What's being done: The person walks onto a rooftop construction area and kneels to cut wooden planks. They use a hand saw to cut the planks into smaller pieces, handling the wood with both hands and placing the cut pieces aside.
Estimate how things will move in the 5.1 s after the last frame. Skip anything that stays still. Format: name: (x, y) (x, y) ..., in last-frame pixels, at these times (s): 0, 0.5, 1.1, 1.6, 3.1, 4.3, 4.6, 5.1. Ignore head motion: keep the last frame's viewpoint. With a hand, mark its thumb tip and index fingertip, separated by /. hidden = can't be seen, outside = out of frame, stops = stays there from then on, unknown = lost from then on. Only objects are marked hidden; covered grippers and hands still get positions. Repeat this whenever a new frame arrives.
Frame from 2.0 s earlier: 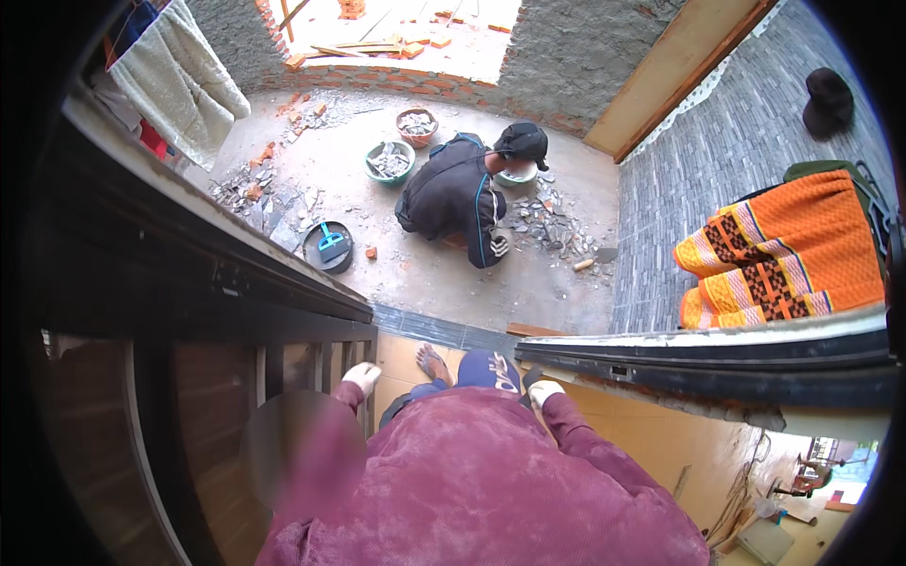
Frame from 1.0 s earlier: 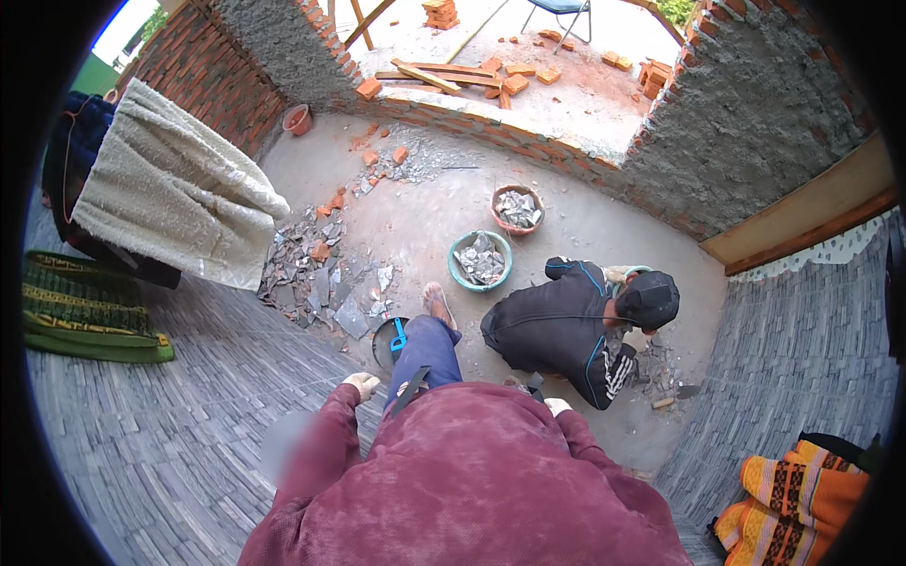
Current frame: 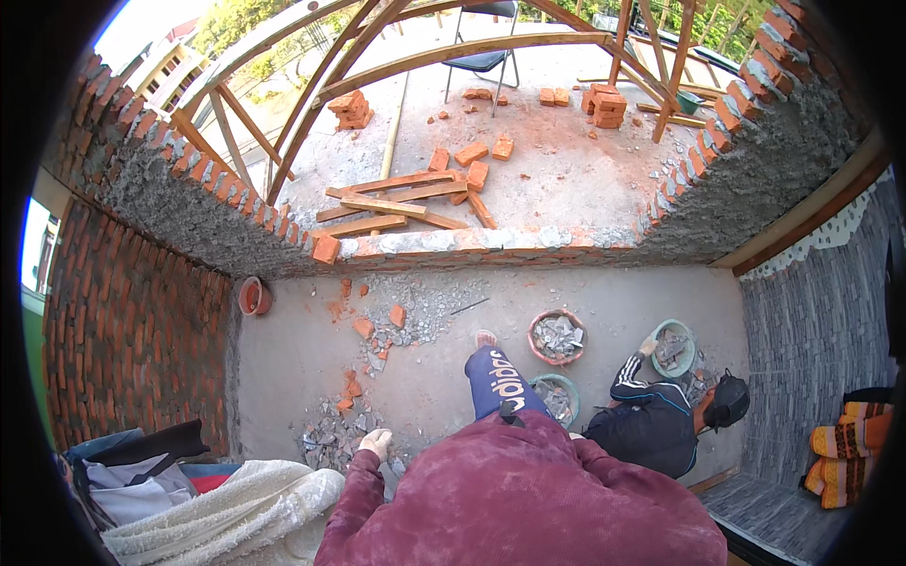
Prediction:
left hand: (389, 433)/(391, 433) (376, 343)/(379, 346) (378, 251)/(380, 257) (434, 223)/(430, 231) (559, 122)/(551, 131) (689, 105)/(685, 109) stops
right hand: (548, 441)/(553, 439) (546, 307)/(544, 310) (512, 357)/(514, 366) (551, 309)/(549, 312) (651, 177)/(644, 181) (718, 151)/(713, 156) (728, 162)/(724, 169) (741, 158)/(740, 165)

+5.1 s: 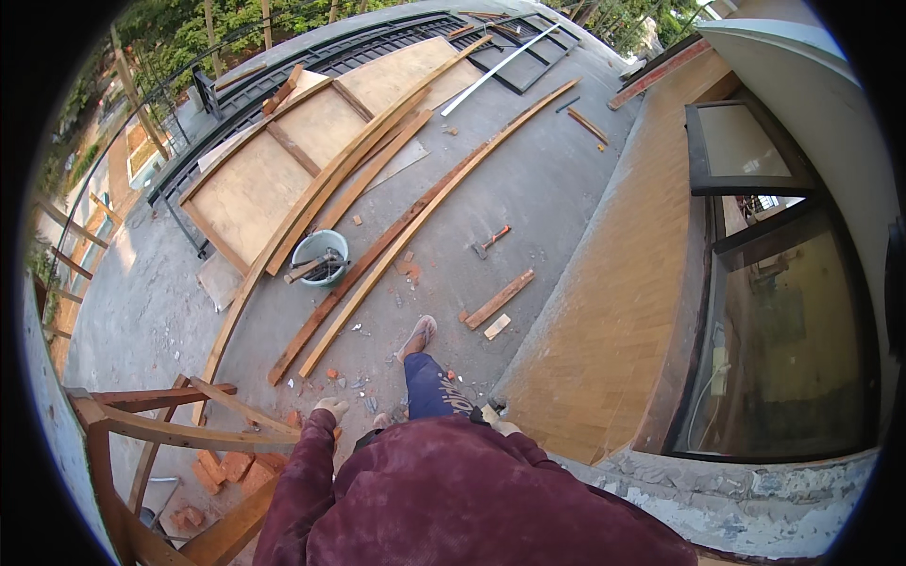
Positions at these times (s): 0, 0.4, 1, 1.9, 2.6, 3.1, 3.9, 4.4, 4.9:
dark blue hand saw: hidden hidden hidden hidden (689, 117) (695, 149) (632, 93) (564, 109) (539, 124)
left hand: (347, 403)/(340, 406) (344, 357)/(341, 361) (390, 249)/(381, 264) (470, 152)/(461, 156) (512, 112)/(506, 116) (528, 99)/(521, 103) (558, 97)/(552, 101) (552, 161)/(553, 174) (552, 172)/(548, 182)
right hand: (484, 432)/(485, 432) (495, 343)/(501, 351) (548, 240)/(544, 244) (598, 169)/(609, 174) (677, 135)/(688, 132) (692, 168)/(700, 168) (649, 110)/(650, 106) (590, 111)/(585, 110) (570, 114)/(566, 118)

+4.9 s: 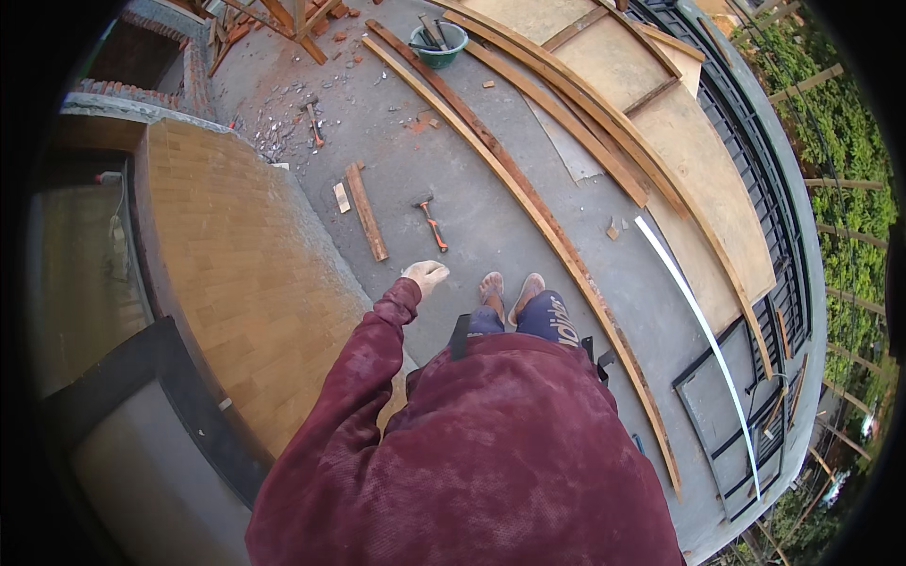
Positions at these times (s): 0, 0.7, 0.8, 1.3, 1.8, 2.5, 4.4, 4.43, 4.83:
dark blue hand saw: (589, 350) (583, 215) (584, 191) (535, 170) (469, 125) (524, 296) hidden hidden hidden
long light wooden plank: (552, 238) (552, 238) (552, 238) (552, 238) (552, 238) (552, 238) (494, 193) (495, 191) (526, 206)
left hand: (447, 273)/(443, 273) (417, 206)/(419, 202) (436, 193)/(440, 189) (406, 153)/(411, 159) (352, 131)/(347, 126) (452, 117)/(460, 112) (440, 116)/(448, 114) (443, 120)/(450, 116) (482, 150)/(487, 141)
right hand: (589, 408)/(588, 402) (570, 225)/(578, 227) (558, 222)/(574, 214) (501, 197)/(515, 186) (387, 160)/(401, 153) (479, 289)/(494, 286) (544, 246)/(544, 239) (548, 250)/(547, 242) (563, 261)/(583, 245)

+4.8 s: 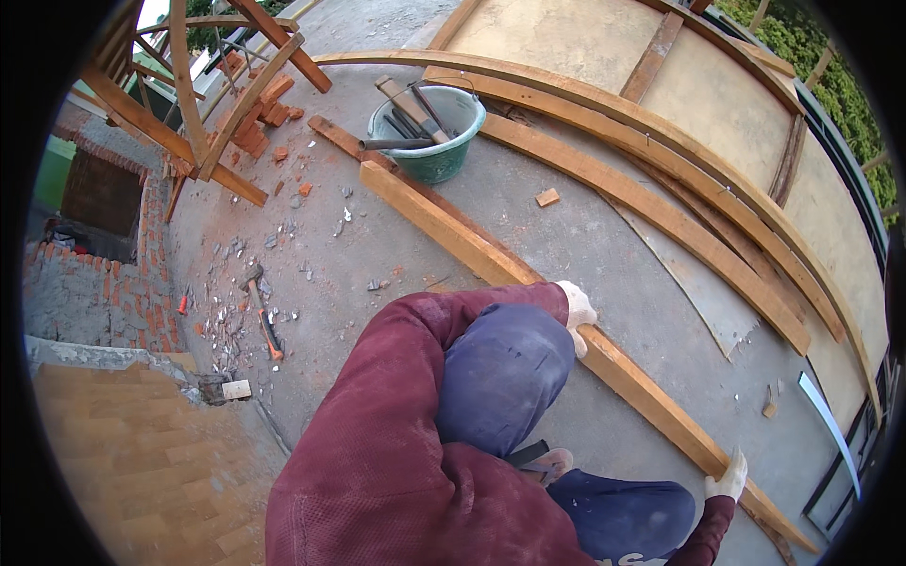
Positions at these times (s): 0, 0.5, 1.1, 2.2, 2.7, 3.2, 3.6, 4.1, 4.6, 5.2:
long light wooden plank: (630, 382) (650, 394) (677, 416) (662, 415) (674, 414) (647, 399) (623, 424) (620, 449) (634, 418) (612, 383)
left hand: (578, 358)/(577, 327) (556, 333)/(590, 292) (550, 319)/(561, 294) (499, 335)/(557, 301) (511, 321)/(551, 297) (553, 351)/(597, 321) (530, 300)/(550, 262) (515, 302)/(531, 272) (534, 276)/(548, 245) (543, 308)/(546, 280)
right hand: (711, 481)/(738, 449) (674, 441)/(699, 417) (664, 427)/(691, 409) (662, 427)/(671, 404) (679, 434)/(701, 405) (691, 448)/(706, 421) (667, 464)/(678, 444) (658, 481)/(671, 458) (670, 451)/(684, 428) (691, 304)/(701, 270)

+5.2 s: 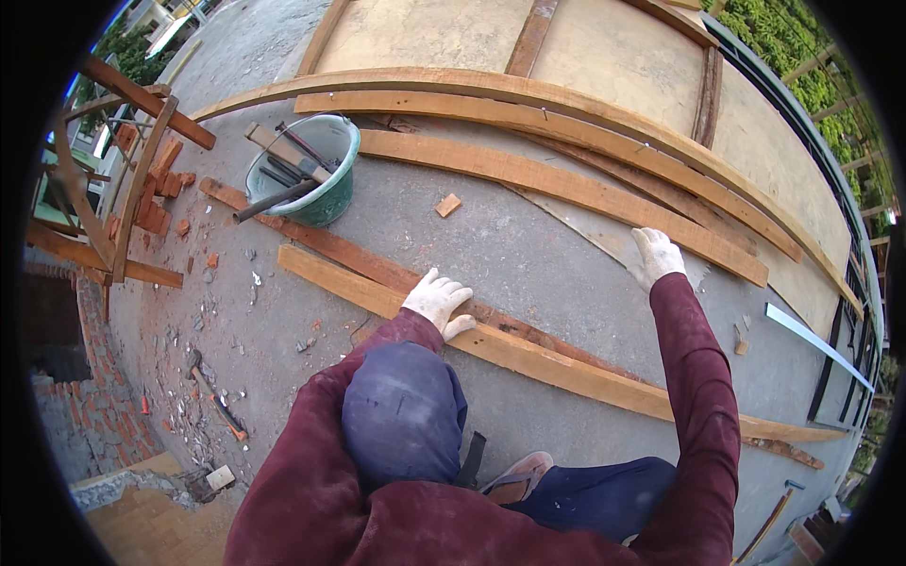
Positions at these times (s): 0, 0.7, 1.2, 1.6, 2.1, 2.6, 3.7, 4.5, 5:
long pale wooden plank: (580, 105) (580, 105) (607, 115) (606, 121) (569, 100) (628, 145) (561, 191) (587, 339) (580, 370)
short thick wooden beam: (580, 191) (577, 246) (603, 270) stops
left hand: (473, 323)/(469, 292) (468, 321)/(468, 293) (462, 306)/(455, 283) (471, 315)/(461, 296) (483, 312)/(468, 297) (486, 311)/(467, 295) (465, 295)/(454, 269) (290, 293)/(287, 272) (280, 310)/(278, 301)
right hand: (631, 273)/(634, 236) (633, 278)/(633, 256) (615, 143)/(608, 115) (601, 138)/(615, 115) (621, 139)/(631, 112) (730, 221)/(736, 193) (646, 247)/(643, 201) (556, 371)/(547, 343) (609, 421)/(624, 361)

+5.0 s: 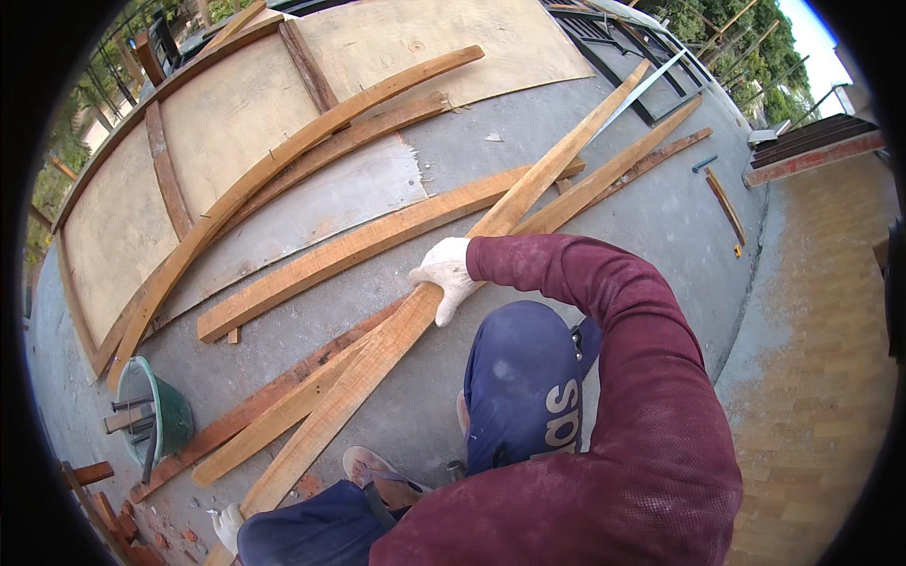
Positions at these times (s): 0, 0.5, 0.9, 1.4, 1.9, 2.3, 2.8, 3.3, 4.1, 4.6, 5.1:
long light wooden plank: (538, 226) (538, 226) (538, 226) (538, 226) (538, 226) (538, 226) (441, 302) (407, 347) (453, 345) (432, 366) (432, 366)
long pale wooden plank: (411, 318) (435, 323) (442, 300) (438, 310) (389, 306) (360, 278) (376, 266) (349, 320) (349, 272) (355, 335) (340, 342)
short thick wooden beam: (375, 236) (375, 236) (375, 236) (375, 236) (375, 236) (375, 236) (375, 236) (375, 236) (375, 236) (365, 243) (341, 235)
left hand: (242, 513)/(235, 510) (240, 518)/(232, 514) (244, 517)/(235, 513) (249, 522)/(238, 516) (326, 415)/(297, 393) (363, 314)/(333, 286) (318, 366)/(277, 318) (334, 374)/(302, 335) (291, 374)/(263, 339) (329, 400)/(297, 365) (298, 394)/(261, 359)
right hand: (452, 323)/(415, 278) (478, 213)/(506, 185) (511, 208)/(499, 214) (482, 241)/(468, 246) (563, 154)/(556, 149) (492, 283)/(487, 258) (464, 293)/(439, 277) (501, 278)/(475, 267) (486, 329)/(468, 320) (368, 255)/(339, 224) (355, 247)/(327, 220)

